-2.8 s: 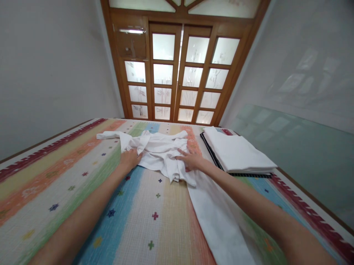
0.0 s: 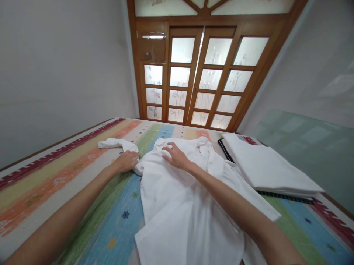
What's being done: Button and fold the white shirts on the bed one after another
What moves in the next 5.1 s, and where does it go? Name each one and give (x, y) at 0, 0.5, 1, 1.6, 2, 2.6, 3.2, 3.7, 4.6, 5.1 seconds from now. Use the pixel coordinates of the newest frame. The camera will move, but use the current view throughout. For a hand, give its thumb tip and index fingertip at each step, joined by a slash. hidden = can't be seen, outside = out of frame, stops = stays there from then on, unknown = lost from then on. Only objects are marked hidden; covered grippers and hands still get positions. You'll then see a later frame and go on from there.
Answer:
white long-sleeved button-up shirt: (188, 188) (181, 184) (180, 180) (181, 175) (183, 175) (185, 178) (187, 182) (186, 183) (181, 181) (179, 177)
left hand: (136, 161)/(140, 157) (129, 161)/(123, 162) (113, 142)/(110, 142) (152, 187)/(147, 189) (182, 210)/(182, 209) (153, 172)/(150, 161) (197, 171)/(192, 166) (185, 182)/(190, 169) (190, 189)/(190, 174) (188, 196)/(192, 187)
right hand: (163, 157)/(162, 152) (165, 150)/(163, 146) (172, 145)/(174, 142) (178, 144)/(177, 142) (184, 154)/(181, 150) (226, 218)/(222, 190) (223, 235)/(210, 225) (244, 217)/(251, 218) (280, 139)/(277, 139) (201, 144)/(200, 143)

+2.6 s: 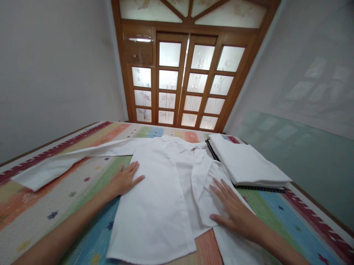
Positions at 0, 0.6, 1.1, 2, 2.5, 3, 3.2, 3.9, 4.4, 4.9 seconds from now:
white long-sleeved button-up shirt: (174, 180) (176, 184) (176, 185) (171, 183) (168, 180) (168, 174) (169, 174) (166, 172) (167, 172) (169, 177)
left hand: (142, 177)/(139, 165) (185, 172)/(181, 167) (175, 184)/(179, 170) (179, 190)/(179, 176) (177, 198)/(181, 189) (178, 211)/(183, 206) (179, 204)/(182, 194) (177, 203)/(178, 183) (176, 196)/(176, 182) (166, 165)/(168, 164)
right hand: (213, 215)/(209, 189) (210, 233)/(198, 224) (230, 212)/(235, 212) (256, 137)/(254, 138) (189, 145)/(188, 144) (181, 145)/(179, 143) (183, 140)/(182, 140) (168, 143)/(168, 143) (169, 138)/(169, 137) (196, 178)/(193, 177)

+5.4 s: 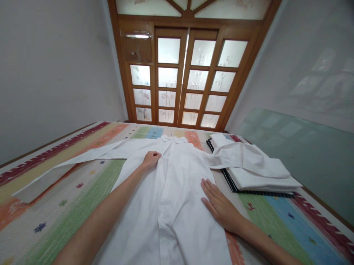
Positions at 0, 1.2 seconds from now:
left hand: (161, 156)/(162, 159) (125, 180)/(121, 179)
right hand: (203, 200)/(198, 184) (208, 193)/(209, 192)

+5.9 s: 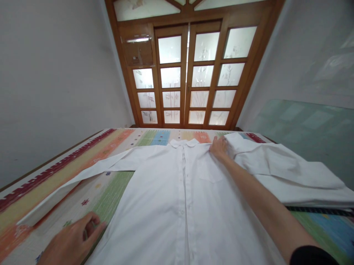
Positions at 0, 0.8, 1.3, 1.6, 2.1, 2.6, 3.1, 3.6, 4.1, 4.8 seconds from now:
white long-sleeved button-up shirt: (186, 188) (183, 184) stops
left hand: (104, 224)/(96, 232) (135, 147)/(135, 147) (142, 143)/(142, 140) (167, 146)/(168, 146) (166, 142)/(166, 141) (175, 148)/(178, 146) (177, 149)/(183, 145) (179, 147)/(179, 149) (179, 147)/(180, 149) (180, 145)/(182, 144)
right hand: (215, 144)/(215, 141) (186, 154)/(186, 152) (187, 154)/(185, 151) (187, 155)/(185, 153) (186, 155)/(185, 152) (183, 155)/(185, 150) (185, 154)/(184, 150) (187, 148)/(182, 143) (187, 142)/(183, 142) (185, 145)/(181, 145)

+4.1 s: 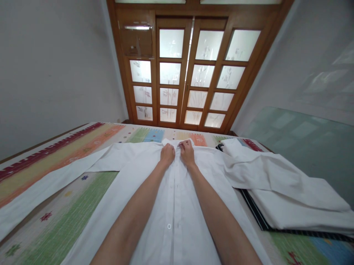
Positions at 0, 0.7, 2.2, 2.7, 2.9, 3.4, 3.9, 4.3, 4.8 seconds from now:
left hand: (173, 149)/(174, 151) (174, 147)/(176, 147) (168, 150)/(170, 145) (175, 146)/(177, 147) (175, 146)/(175, 147) (176, 146)/(176, 148) stops

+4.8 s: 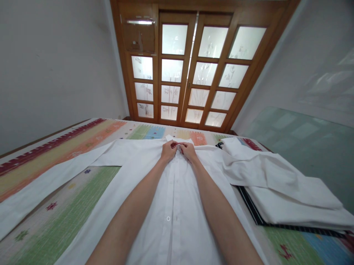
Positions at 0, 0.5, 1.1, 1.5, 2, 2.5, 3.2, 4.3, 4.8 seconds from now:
right hand: (180, 145)/(176, 145) (179, 146)/(177, 146) (179, 146)/(178, 148) (180, 147)/(178, 148) (180, 147)/(179, 147) (180, 146)/(178, 146) (179, 145)/(178, 145) (183, 145)/(182, 142) (187, 147)/(184, 142)

